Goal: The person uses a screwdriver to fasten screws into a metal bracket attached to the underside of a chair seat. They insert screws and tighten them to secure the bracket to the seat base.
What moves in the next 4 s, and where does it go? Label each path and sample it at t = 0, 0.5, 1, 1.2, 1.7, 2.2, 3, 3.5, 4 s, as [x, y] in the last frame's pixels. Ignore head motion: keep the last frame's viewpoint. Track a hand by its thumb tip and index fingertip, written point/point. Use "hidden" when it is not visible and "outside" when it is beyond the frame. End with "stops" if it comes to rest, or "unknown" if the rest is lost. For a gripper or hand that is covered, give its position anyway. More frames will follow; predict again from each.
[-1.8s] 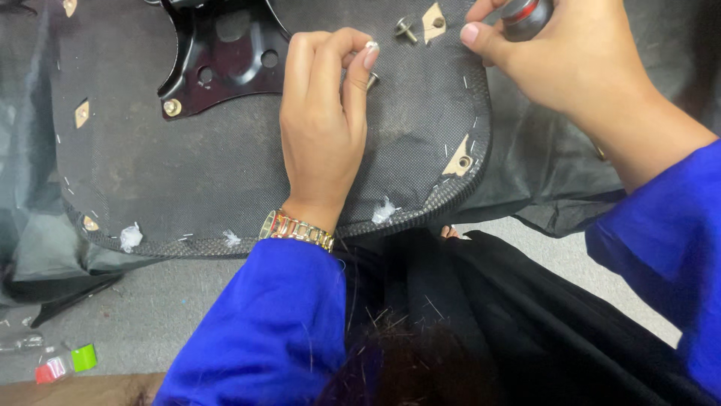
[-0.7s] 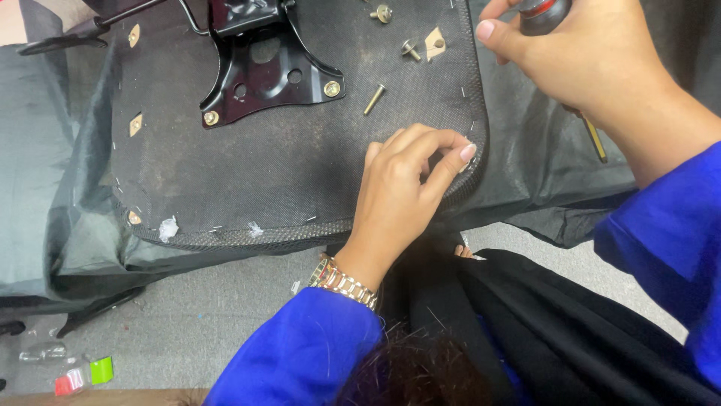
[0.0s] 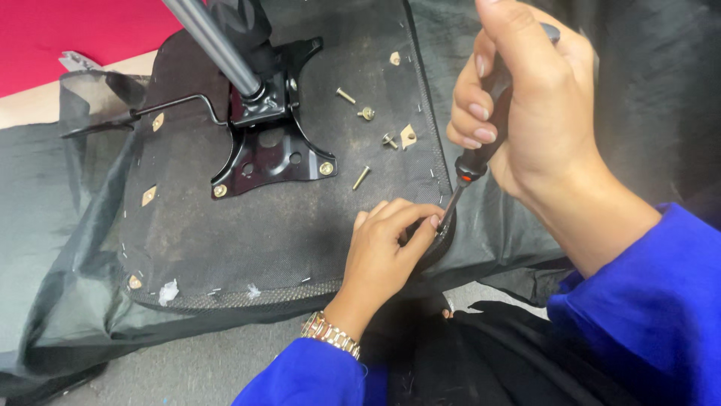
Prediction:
black and red screwdriver: [479, 152] [465, 140] [451, 144] [457, 141] [448, 146] [474, 143] [447, 165] [453, 159] [442, 146]
left hand: [438, 223]/[440, 218] [439, 224]/[440, 220] [440, 226]/[441, 222] [439, 224]/[439, 219] [438, 223]/[439, 219] [430, 224]/[440, 218] [451, 239]/[443, 230] [452, 239]/[445, 233] [445, 238]/[449, 227]
right hand: outside/[494, 63] outside/[480, 55] outside/[453, 58] outside/[456, 56] [410, 6]/[421, 74] outside/[471, 71] [419, 30]/[425, 96] [414, 26]/[433, 96] [419, 91]/[407, 65]

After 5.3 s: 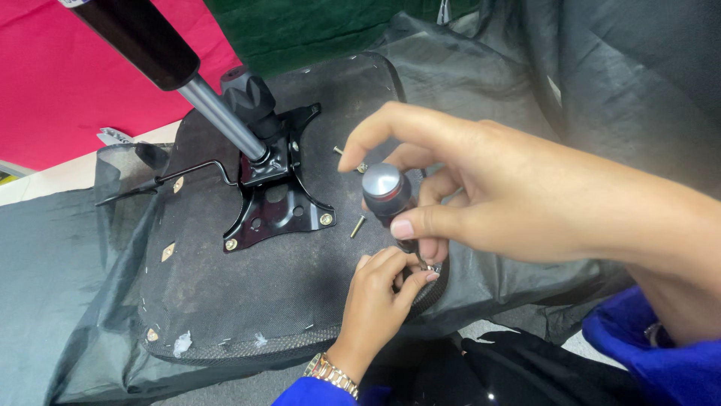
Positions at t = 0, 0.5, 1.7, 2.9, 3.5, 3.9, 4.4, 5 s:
black and red screwdriver: [397, 217] [395, 211] [408, 237] [395, 241] [390, 241] [405, 217] [418, 209] [419, 217]
left hand: [434, 276]/[418, 272] [435, 274]/[424, 263] [439, 282]/[429, 268] [443, 273]/[413, 271] [445, 278]/[425, 273] [444, 272]/[422, 268] [441, 268]/[428, 263] [434, 265]/[428, 255]
right hand: [393, 231]/[361, 180] [394, 229]/[389, 178] [403, 221]/[410, 168] [386, 229]/[370, 176] [375, 228]/[345, 176] [391, 204]/[379, 147] [405, 190]/[409, 126] [422, 205]/[414, 147]

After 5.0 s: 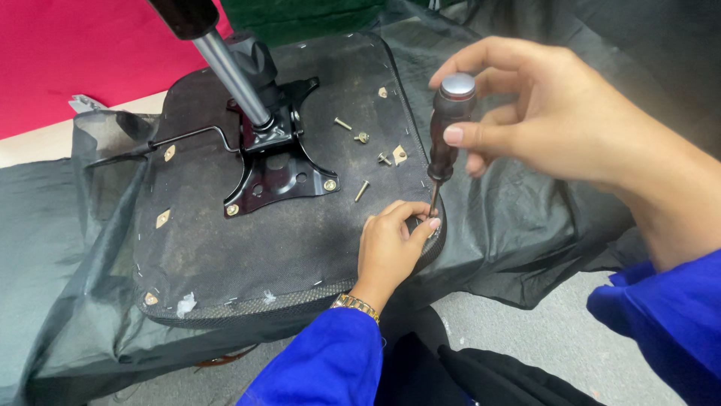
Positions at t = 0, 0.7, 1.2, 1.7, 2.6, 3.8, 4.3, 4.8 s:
black and red screwdriver: [444, 152] [440, 171] [435, 176] [428, 174] [464, 150] hidden hidden [488, 127]
short metal screw with washer: [430, 219] [433, 228] [435, 228] [440, 231] [443, 228] [422, 205] [431, 209] [428, 217]
left hand: [438, 223]/[431, 215] [444, 237]/[436, 223] [444, 240]/[433, 220] [455, 237]/[438, 225] [456, 235]/[453, 218] [442, 205]/[423, 209] [441, 210]/[429, 205] [438, 216]/[432, 211]
right hand: [450, 138]/[442, 89] [445, 158]/[440, 100] [438, 162]/[427, 116] [419, 166]/[398, 115] [455, 143]/[432, 88] unknown

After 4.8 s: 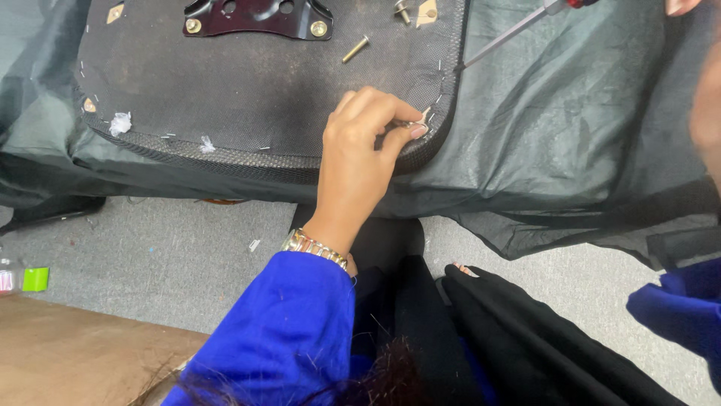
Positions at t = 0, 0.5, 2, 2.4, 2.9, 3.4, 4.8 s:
black and red screwdriver: [546, 10] [504, 35] hidden outside outside [465, 28] [368, 20]
short metal screw with washer: [408, 124] [380, 93] [407, 118] [408, 121] [410, 120] [410, 124] [410, 128]
left hand: [421, 127]/[414, 118] [383, 89]/[375, 79] [411, 122]/[418, 104] [414, 126]/[420, 111] [414, 130]/[420, 101] [416, 133]/[412, 113] [424, 137]/[420, 118]
right hand: outside/[640, 5] outside/[564, 33] unknown

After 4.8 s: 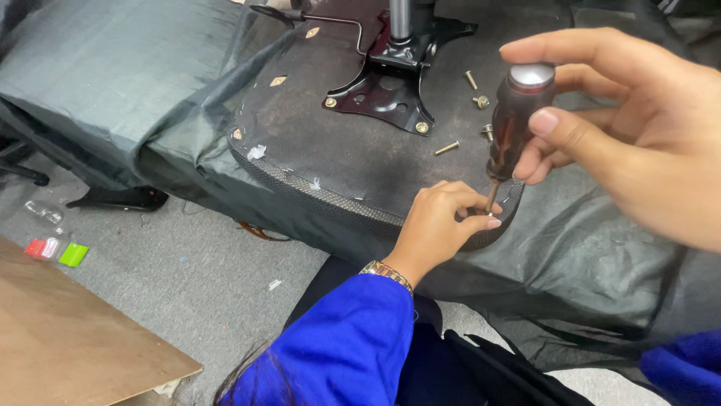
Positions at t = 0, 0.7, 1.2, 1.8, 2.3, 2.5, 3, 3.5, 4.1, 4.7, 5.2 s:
left hand: [498, 225]/[496, 210] [498, 223]/[497, 204] [492, 218]/[497, 193] [497, 225]/[495, 213] [498, 224]/[488, 211] [496, 220]/[496, 211] [493, 222]/[487, 207] [527, 145]/[511, 67] [544, 113]/[528, 55] [545, 120]/[538, 36] [545, 129]/[541, 36]
right hand: [533, 128]/[526, 56] [533, 106]/[555, 46] [549, 110]/[565, 48] [523, 133]/[522, 64] [538, 123]/[542, 56] [531, 120]/[558, 66] [529, 123]/[553, 64] [540, 68]/[535, 39] [545, 55]/[538, 37] [538, 64]/[535, 47] [529, 77]/[540, 55]

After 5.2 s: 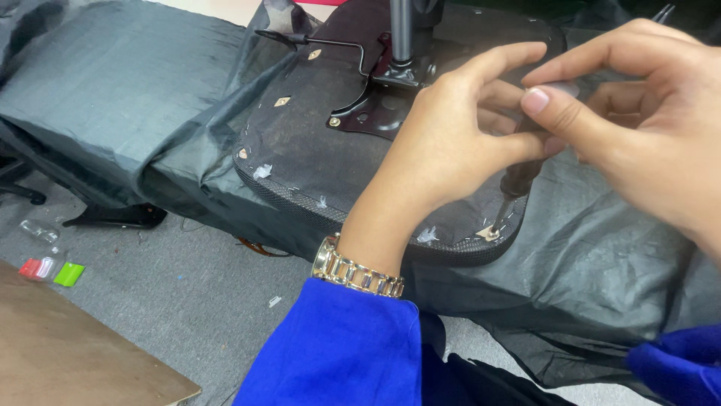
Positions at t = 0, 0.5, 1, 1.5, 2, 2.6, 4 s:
black and red screwdriver: [522, 169] [525, 165] [523, 164] [527, 170] [527, 176] [531, 176] [529, 182]
left hand: [552, 143]/[546, 56] [552, 144]/[544, 57] [551, 142]/[541, 58] [564, 152]/[549, 26] [565, 155]/[555, 46] [569, 154]/[557, 77] [554, 162]/[565, 115]
right hand: [536, 94]/[545, 74] [548, 91]/[550, 80] [556, 113]/[532, 81] [562, 98]/[551, 79] [549, 104]/[557, 80] [554, 90]/[551, 85] [557, 124]/[520, 102]

